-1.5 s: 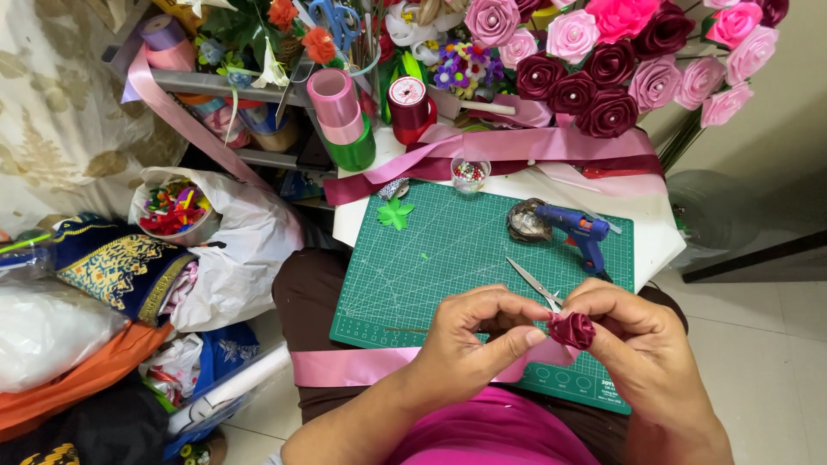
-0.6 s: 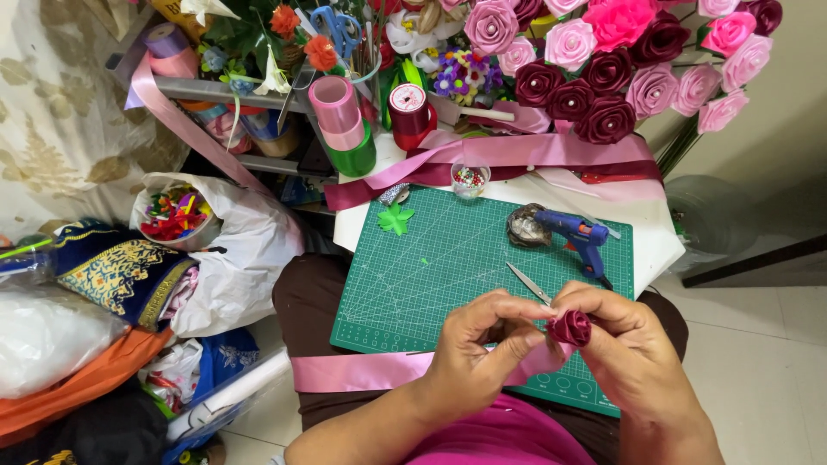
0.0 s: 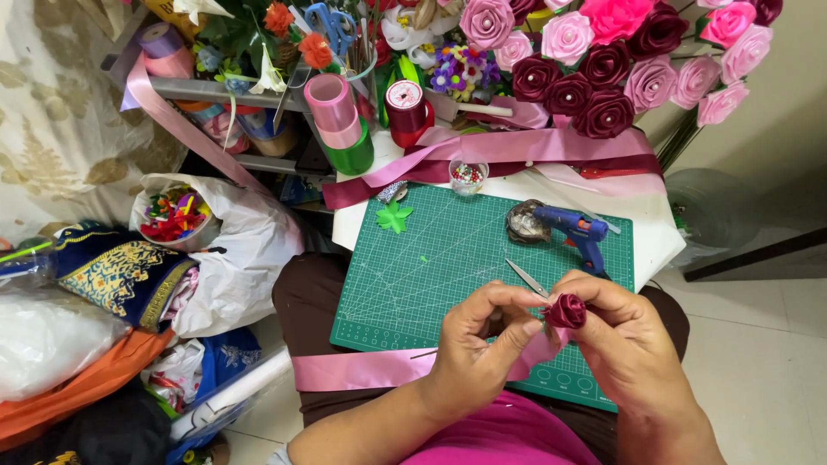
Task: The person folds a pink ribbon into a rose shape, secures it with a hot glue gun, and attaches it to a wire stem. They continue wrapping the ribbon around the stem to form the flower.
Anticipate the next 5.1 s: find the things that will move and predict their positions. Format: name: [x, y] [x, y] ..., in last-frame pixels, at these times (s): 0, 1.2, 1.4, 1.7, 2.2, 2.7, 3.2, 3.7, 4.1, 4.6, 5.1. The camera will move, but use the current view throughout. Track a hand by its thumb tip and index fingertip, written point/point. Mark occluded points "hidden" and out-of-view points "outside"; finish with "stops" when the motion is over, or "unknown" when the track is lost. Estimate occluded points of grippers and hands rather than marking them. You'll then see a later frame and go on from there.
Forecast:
dark red ribbon rose on a wire stem: [565, 311] [578, 326] [581, 329] [584, 337] [593, 356] [597, 363] [593, 355] [590, 355] [589, 355] [583, 347] [573, 340]
left hand: [537, 323]/[542, 306] [546, 331]/[546, 316] [547, 331]/[551, 319] [542, 334]/[553, 329] [531, 345]/[557, 347] [539, 353]/[562, 353] [536, 344]/[564, 349] [532, 345]/[556, 352] [538, 347]/[559, 353] [531, 344]/[539, 337] [528, 341]/[544, 327]
right hand: [568, 308]/[550, 315] [581, 315]/[560, 317] [582, 316]/[563, 317] [589, 320]/[565, 325] [644, 375]/[573, 350] [566, 361]/[569, 353] [574, 364]/[593, 333] [572, 365]/[594, 337] [575, 363]/[599, 343] [569, 354]/[595, 333] [559, 347]/[577, 324]

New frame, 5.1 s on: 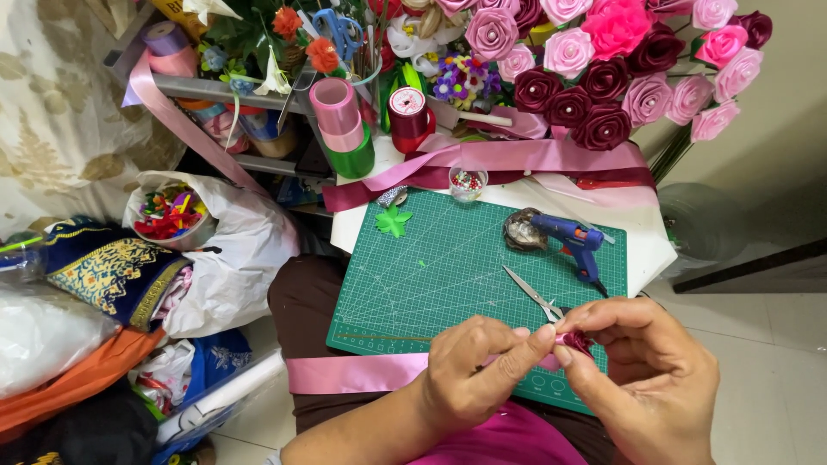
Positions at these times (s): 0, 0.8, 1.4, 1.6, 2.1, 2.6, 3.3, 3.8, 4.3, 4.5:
dark red ribbon rose on a wire stem: [574, 344] [568, 344] [570, 336] [566, 330] [546, 301] [516, 270] [562, 361] [563, 375] [558, 366] [559, 363]
long pink satin ribbon: [368, 373] [370, 374] [370, 373] [371, 373] [505, 368] [518, 328] [546, 398] [548, 421] stops
left hand: [529, 344]/[546, 330] [519, 338]/[543, 328] [523, 335]/[549, 318] [514, 326]/[545, 311] [521, 311]/[530, 284] [510, 297]/[511, 273] [534, 353]/[532, 351] [528, 362]/[523, 367] [523, 343]/[533, 325] [529, 339]/[540, 318]
right hand: [559, 351]/[577, 329] [576, 333]/[560, 320] [585, 315]/[566, 313] [582, 320]/[554, 306] [574, 279]/[538, 265] [558, 269]/[577, 256] [563, 320]/[556, 318] [572, 363]/[540, 344] [575, 355]/[559, 328] [577, 352]/[558, 335]

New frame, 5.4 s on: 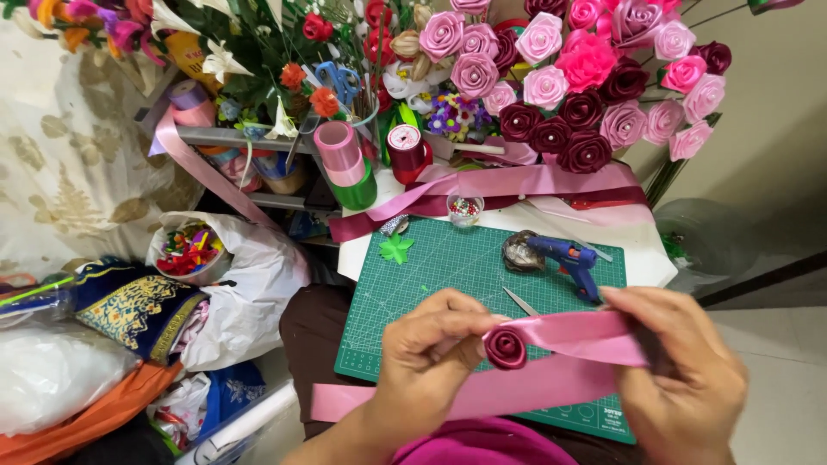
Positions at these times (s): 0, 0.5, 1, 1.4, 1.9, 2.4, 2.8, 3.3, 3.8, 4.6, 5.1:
dark red ribbon rose on a wire stem: [505, 347] [512, 363] [580, 403] [573, 381] [572, 378] [585, 373] [584, 377] [569, 361] [540, 346] [526, 332] [514, 303]
long pink satin ribbon: [581, 338] [657, 391] [643, 439] [604, 369] [600, 393] [618, 402] [640, 401] [628, 379] [593, 354] [567, 347] [557, 326]
left hand: [492, 340]/[499, 324] [497, 360]/[510, 341] [562, 391]/[579, 375] [544, 365]/[564, 350] [542, 357]/[551, 347] [548, 350]/[540, 340] [550, 392]/[561, 348] [541, 369]/[549, 351] [524, 353]/[535, 337] [514, 342]/[509, 323] [503, 316]/[497, 306]
right hand: [634, 353]/[613, 297] [663, 383]/[645, 345] [631, 404]/[591, 339] [588, 373]/[578, 368] [581, 384]/[567, 358] [549, 390]/[576, 346] [580, 395]/[562, 362] [564, 376]/[552, 339] [553, 354]/[589, 325] [545, 337]/[543, 321] [544, 326]/[541, 312]

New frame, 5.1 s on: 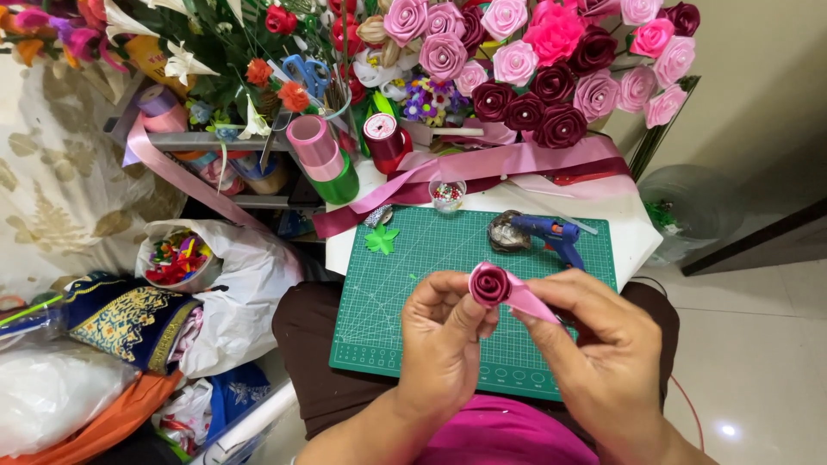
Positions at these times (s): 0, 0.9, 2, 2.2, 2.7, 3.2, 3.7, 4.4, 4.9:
dark red ribbon rose on a wire stem: [488, 285] [441, 238] [446, 236] [452, 237] [456, 238] [459, 239] [440, 234] [448, 237] [499, 266]
long pink satin ribbon: [532, 305] [514, 296] [518, 300] [520, 305] [524, 309] [525, 309] [519, 303] [523, 300] [548, 320]
blue hot glue gun: [550, 232] [550, 232] [590, 280] [572, 284] [561, 282] [564, 285] [611, 246] [548, 227] [538, 230]
left hand: [479, 299]/[474, 289] [433, 256]/[440, 258] [439, 250]/[447, 254] [445, 254]/[450, 256] [449, 254]/[456, 255] [452, 254]/[458, 256] [433, 249]/[440, 254] [439, 251]/[445, 258] [479, 274]/[486, 267]
right hand: [518, 306]/[514, 292] [515, 315]/[522, 257] [580, 298]/[571, 284] [564, 301]/[554, 307] [553, 302]/[556, 314] [555, 303]/[555, 313] [591, 259]/[591, 250] [568, 230]/[586, 189] [503, 274]/[494, 256]

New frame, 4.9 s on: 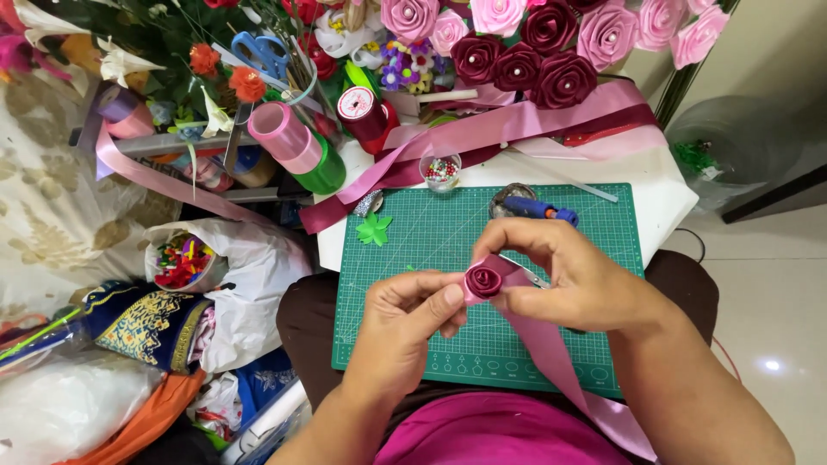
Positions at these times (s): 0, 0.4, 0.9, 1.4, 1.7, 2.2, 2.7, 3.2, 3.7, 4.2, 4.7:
dark red ribbon rose on a wire stem: [483, 280] [491, 274] [499, 279] [497, 288] [472, 284] [477, 311] [477, 320] [479, 310] [475, 310] [448, 307] [414, 316]
long pink satin ribbon: [545, 346] [543, 349] [550, 364] [552, 382] [525, 286] [509, 370] [507, 380] [512, 338] [515, 326] [480, 315] [449, 324]
left hand: [461, 292]/[470, 280] [469, 289]/[472, 272] [478, 291]/[475, 278] [477, 303]/[477, 283] [458, 304]/[456, 290] [457, 326]/[451, 313] [463, 319]/[450, 309] [465, 308]/[454, 300] [445, 317]/[466, 281] [442, 315]/[444, 288] [408, 326]/[407, 291]
right hand: [488, 293]/[476, 271] [494, 286]/[485, 294] [487, 302]/[490, 295] [486, 321]/[491, 292] [494, 275]/[513, 246] [478, 313]/[472, 306] [488, 327]/[476, 308] [492, 338]/[492, 297] [481, 319]/[476, 297] [457, 321]/[454, 297] [422, 328]/[419, 304]

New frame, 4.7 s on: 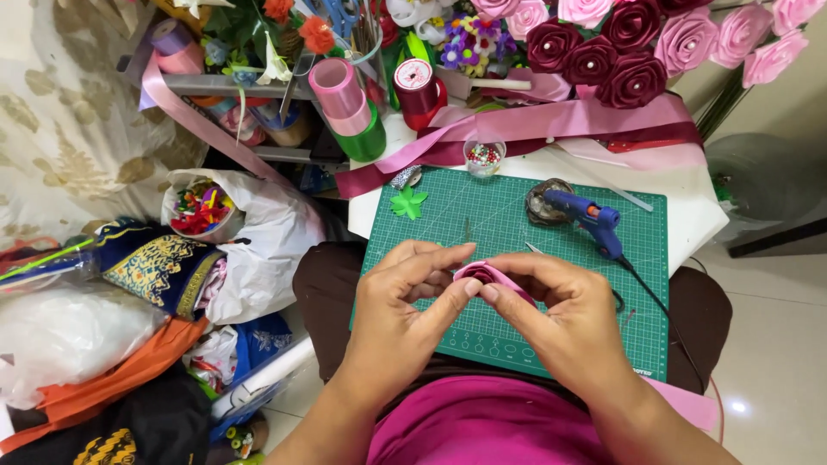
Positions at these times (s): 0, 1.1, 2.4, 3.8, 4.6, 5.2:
dark red ribbon rose on a wire stem: [478, 276] [465, 159] [459, 108] [467, 131] [473, 137] [465, 134]
long pink satin ribbon: [513, 288] [536, 253] [540, 225] [523, 220] [527, 214] [523, 222]
blue hot glue gun: [587, 216] [587, 216] [587, 216] [559, 208] [564, 200] [561, 217]
left hand: [474, 283]/[478, 250] [476, 138]/[453, 152] [466, 87]/[467, 97] [473, 114]/[470, 120] [476, 120]/[476, 123] [470, 118]/[468, 123]
right hand: [483, 289]/[480, 267] [480, 189]/[485, 165] [634, 230]/[648, 201] [543, 235]/[530, 244] [546, 225]/[535, 267] [557, 250]/[550, 250]

